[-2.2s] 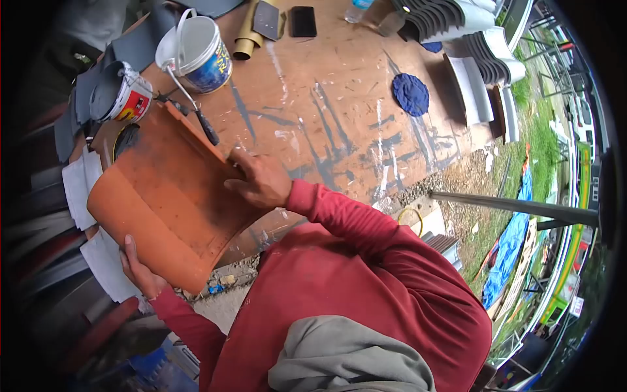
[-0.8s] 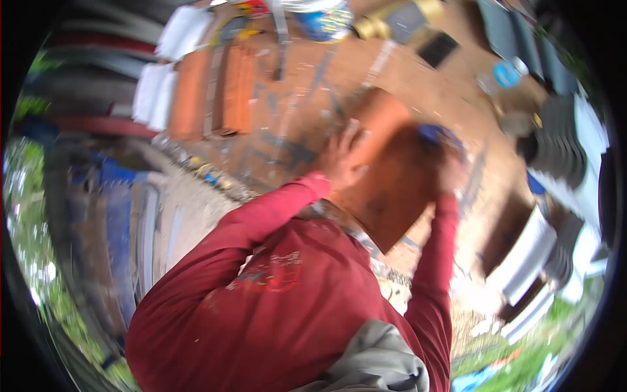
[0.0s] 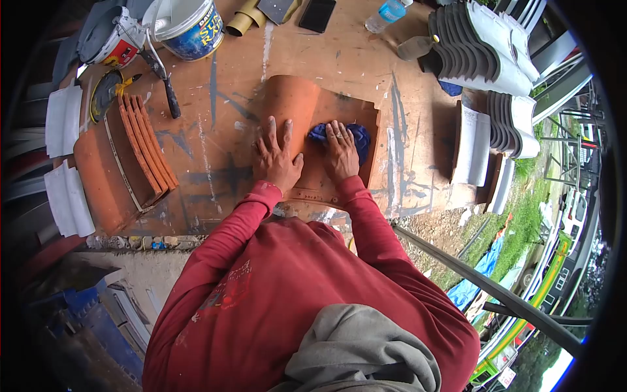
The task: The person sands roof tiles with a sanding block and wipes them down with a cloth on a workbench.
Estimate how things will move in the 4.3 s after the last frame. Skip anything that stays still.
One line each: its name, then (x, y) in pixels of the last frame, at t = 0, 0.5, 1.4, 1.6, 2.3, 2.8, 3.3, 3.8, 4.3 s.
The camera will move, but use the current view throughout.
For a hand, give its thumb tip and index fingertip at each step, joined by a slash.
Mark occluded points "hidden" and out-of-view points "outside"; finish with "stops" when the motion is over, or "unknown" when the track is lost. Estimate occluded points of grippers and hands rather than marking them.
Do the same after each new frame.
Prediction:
terracotta roof tile: (318, 140) (317, 137) (313, 137) (313, 136) (314, 145) (325, 163) (325, 163) (327, 156) (288, 142)
blue cloth: (348, 140) (352, 116) (357, 106) (350, 119) (352, 112) (351, 176) (378, 173) (386, 174) (386, 174)
left hand: (298, 155)/(288, 120) (302, 156)/(290, 119) (298, 157)/(291, 121) (297, 155)/(291, 118) (296, 159)/(291, 124) outside outside outside outside
right hand: (327, 137)/(330, 121) (330, 122)/(338, 102) (340, 97)/(343, 94) (338, 107)/(339, 105) (338, 106)/(340, 99) (357, 189)/(362, 178) (387, 160)/(398, 153) (374, 154)/(383, 142) (361, 159)/(363, 151)

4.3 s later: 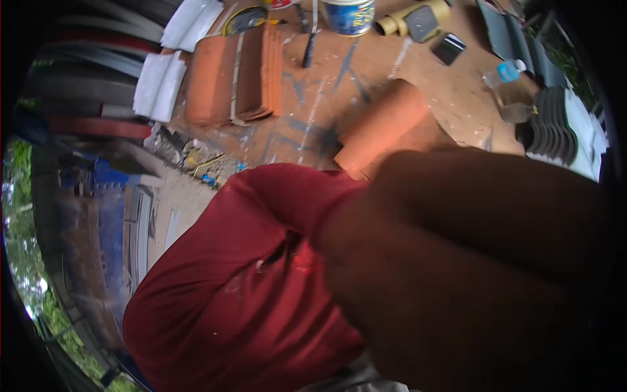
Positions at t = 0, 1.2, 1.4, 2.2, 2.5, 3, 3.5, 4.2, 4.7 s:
terracotta roof tile: (394, 129) (384, 151) (389, 151) (388, 140) (388, 140) (388, 140) (388, 140) (400, 149) (395, 141)
strapped stack of terracotta tiles: (233, 76) (235, 76) (235, 75) (228, 76) (235, 77) (220, 91) (206, 105) (205, 96) (205, 96)
left hand: outside (240, 90)/(237, 87) (247, 62)/(250, 60) (244, 121)/(235, 107) (200, 117)/(209, 130) (184, 117)/(187, 123) (167, 120)/(171, 124) (374, 126)/(372, 101) (380, 124)/(374, 95)
right hand: (441, 183)/(445, 179) (422, 186)/(428, 184) (423, 186)/(425, 185) (401, 147)/(419, 136) (286, 79)/(300, 75) (231, 107)/(258, 109) (195, 144)/(220, 136) (466, 141)/(465, 139) (407, 15)/(424, 7)

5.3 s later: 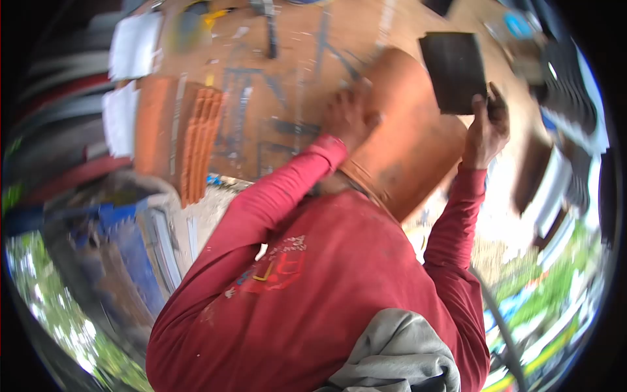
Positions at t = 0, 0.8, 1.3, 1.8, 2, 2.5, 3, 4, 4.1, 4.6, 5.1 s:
terracotta roof tile: (404, 135) (393, 159) (406, 156) (395, 137) (403, 130) (398, 124) (397, 123) (396, 131) stops
dark sandpaper sheet: (454, 73) (397, 246) (400, 166) (436, 112) (396, 162) (438, 112) (435, 118) (437, 105) (429, 92) (405, 116) (413, 126)
left hand: (381, 117)/(363, 82) (379, 245)/(390, 237) (358, 131)/(364, 111) (369, 117)/(369, 87) (370, 115)/(371, 84) (370, 115)/(371, 83) (369, 113)/(369, 83) (366, 111)/(367, 84) (361, 106)/(364, 83) (355, 102)/(361, 83) (357, 102)/(360, 83)
right hand: (480, 98)/(488, 85) (396, 269)/(404, 250) (391, 183)/(406, 165) (416, 111)/(441, 106) (378, 160)/(403, 147) (419, 109)/(442, 101) (419, 114)/(441, 109) (419, 96)/(433, 91) (409, 83)/(427, 81) (383, 121)/(407, 110) (390, 127)/(420, 121)

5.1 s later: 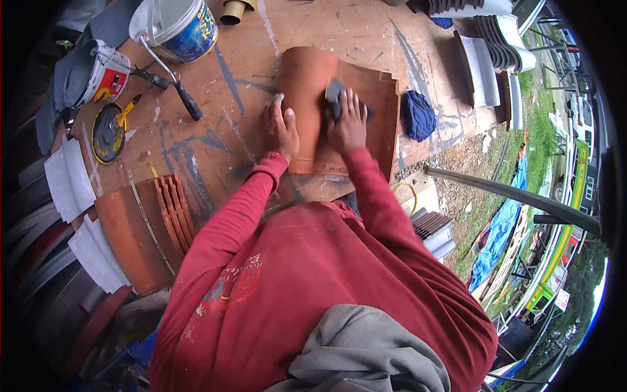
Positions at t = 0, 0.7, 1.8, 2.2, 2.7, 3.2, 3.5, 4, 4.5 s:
terracotta roof tile: (337, 113) (336, 115) (339, 119) (339, 119) (339, 125) (352, 188) (348, 231) (344, 237) (245, 271)
dark sandpaper sheet: (343, 101) (365, 107) (423, 207) (415, 61) (375, 49) (434, 80) (463, 170) (446, 113) (138, 192)
left hand: (290, 109)/(282, 93) (299, 109)/(281, 93) (361, 194)/(363, 180) (363, 181)/(362, 188) (355, 190)/(344, 189) (305, 177)/(265, 159) (306, 187)/(273, 162) (324, 263)/(311, 275) (298, 248)/(287, 247)
right hand: (327, 113)/(346, 92) (358, 122)/(368, 99) (427, 206)/(416, 212) (418, 63)/(409, 62) (375, 55)/(374, 52) (409, 92)/(421, 60) (418, 180)/(440, 141) (437, 134)/(440, 112) (161, 208)/(144, 192)

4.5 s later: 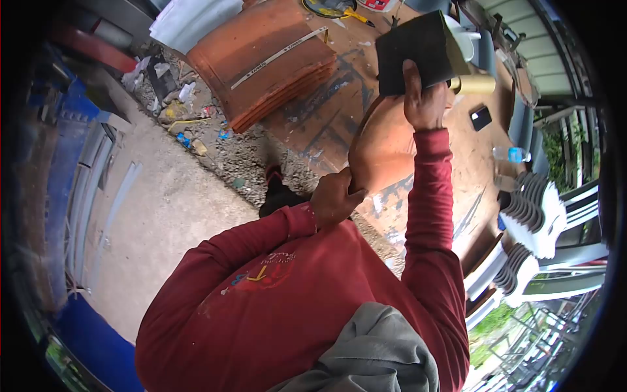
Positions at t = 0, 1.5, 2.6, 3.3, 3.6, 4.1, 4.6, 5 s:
terracotta roof tile: (384, 145) (452, 114) (349, 143) (346, 184) stops
dark sandpaper sheet: (418, 55) (431, 132) (417, 190) (416, 160) (309, 100) (285, 83) (309, 88) (387, 177)
terracotta roof tile with dark stripe: hidden hidden hidden hidden (255, 52) (257, 55) (239, 56) (374, 110)
left hand: (366, 192)/(354, 184) (403, 179)/(392, 169) (323, 181)/(323, 174) (286, 153)/(287, 162) (209, 29)/(198, 28) (230, 23)/(210, 36) (190, 21)/(195, 30) (408, 58)/(396, 53)
right hand: (408, 70)/(410, 57) (440, 149)/(418, 122) (419, 189)/(408, 186) (408, 156)/(414, 150) (315, 99)/(293, 99) (285, 78)/(275, 88) (309, 86)/(298, 88) (390, 183)/(373, 168)

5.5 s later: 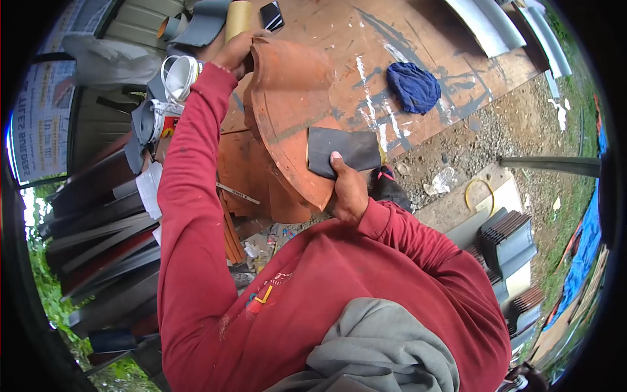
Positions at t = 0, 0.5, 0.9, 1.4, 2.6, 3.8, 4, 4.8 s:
dark sandpaper sheet: (344, 151) (387, 105) (293, 85) (315, 93) (262, 97) (314, 102) (318, 113) (322, 128)
terracotta roof tile with dark stripe: (294, 118) (304, 86) (312, 80) (311, 81) (288, 88) (278, 130) stops
left hand: (266, 33)/(277, 43) (259, 40)/(269, 44) (255, 39)/(263, 52) (266, 38)/(269, 47) (240, 57)/(256, 56) (232, 132)/(230, 126) (231, 138)/(228, 134) (234, 142)/(235, 139)
right hand: (337, 155)/(325, 155) (391, 123)/(388, 98) (301, 116)/(293, 76) (321, 117)/(317, 101) (279, 126)/(265, 88) (317, 117)/(319, 99) (324, 127)/(324, 110) (332, 140)/(326, 120)

